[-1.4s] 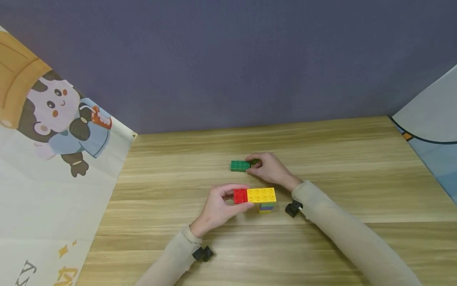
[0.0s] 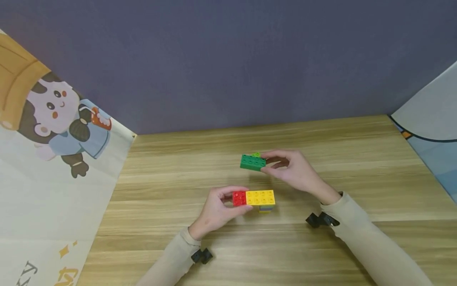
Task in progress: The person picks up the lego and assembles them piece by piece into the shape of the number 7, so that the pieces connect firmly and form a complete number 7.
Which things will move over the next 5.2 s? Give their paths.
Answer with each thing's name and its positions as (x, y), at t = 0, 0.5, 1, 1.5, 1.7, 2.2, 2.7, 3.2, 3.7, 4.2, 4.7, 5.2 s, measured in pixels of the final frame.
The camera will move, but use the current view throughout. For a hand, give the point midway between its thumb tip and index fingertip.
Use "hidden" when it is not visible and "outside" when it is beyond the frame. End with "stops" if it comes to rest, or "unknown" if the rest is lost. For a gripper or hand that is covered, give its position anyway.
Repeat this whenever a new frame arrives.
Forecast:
multicolored lego assembly: (261, 201) (261, 200) (263, 197) (264, 200) (265, 201) (267, 197) (267, 197) (270, 195) (271, 194) (271, 199) stops
dark green 2x4 lego brick: (253, 163) (253, 164) (253, 173) (253, 187) (251, 190) (249, 192) (248, 193) (252, 191) (253, 189) (251, 194) stops
right hand: (264, 165) (265, 167) (265, 177) (264, 189) (263, 193) (261, 196) (261, 196) (263, 196) (264, 195) (263, 199) stops

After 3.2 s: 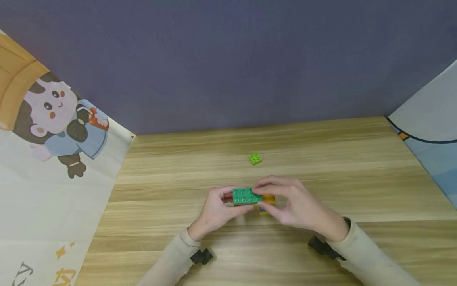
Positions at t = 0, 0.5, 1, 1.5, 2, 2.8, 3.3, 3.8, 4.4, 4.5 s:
dark green 2x4 lego brick: (247, 196) (248, 195) (247, 199) (247, 199) (246, 200) (246, 204) stops
right hand: (259, 201) (260, 201) (259, 205) (258, 205) (257, 205) (258, 208) stops

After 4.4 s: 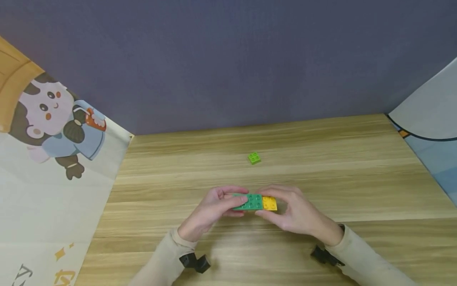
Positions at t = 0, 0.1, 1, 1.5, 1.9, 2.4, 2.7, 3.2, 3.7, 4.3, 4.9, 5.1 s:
multicolored lego assembly: (268, 204) (268, 203) (267, 196) (262, 192) stops
dark green 2x4 lego brick: (248, 202) (248, 201) (247, 194) (243, 186) stops
left hand: (249, 198) (250, 198) (254, 199) (249, 190) (254, 191) (259, 192) (255, 188) stops
right hand: (259, 207) (259, 207) (263, 200) (259, 193) (260, 193) (261, 195) (260, 196) (267, 194) (268, 158) (260, 154) (258, 157) (257, 157)

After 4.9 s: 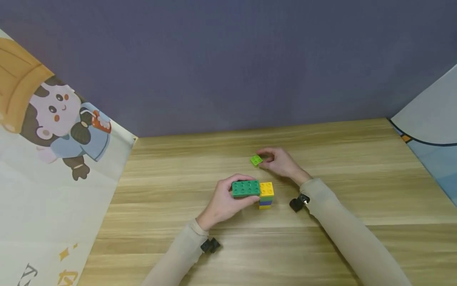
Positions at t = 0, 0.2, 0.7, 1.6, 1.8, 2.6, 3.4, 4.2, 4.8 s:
lime green 2x2 lego brick: (256, 160) (256, 160) (255, 161) (262, 161) (263, 162) (270, 180) (265, 190) stops
right hand: (260, 159) (260, 160) (260, 161) (267, 162) (269, 163) (276, 181) (272, 190) (272, 194) (272, 195)

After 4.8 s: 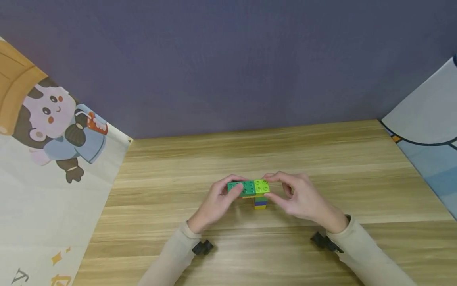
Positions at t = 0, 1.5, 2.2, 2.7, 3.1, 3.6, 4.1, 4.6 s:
multicolored lego assembly: (260, 199) (260, 200) (260, 202) (261, 199) (262, 191) (261, 183) (261, 178) (262, 176)
dark green 2x4 lego brick: (241, 188) (242, 189) (242, 191) (241, 186) (241, 175) (244, 167) (245, 164) (247, 162)
lime green 2x2 lego brick: (261, 187) (262, 187) (262, 189) (261, 185) (260, 172) (261, 166) (261, 163) (261, 162)
left hand: (248, 185) (240, 197) (239, 199) (238, 193) (238, 180) (240, 171) (242, 168) (244, 165)
right hand: (267, 191) (268, 191) (271, 201) (270, 199) (271, 192) (270, 185) stops

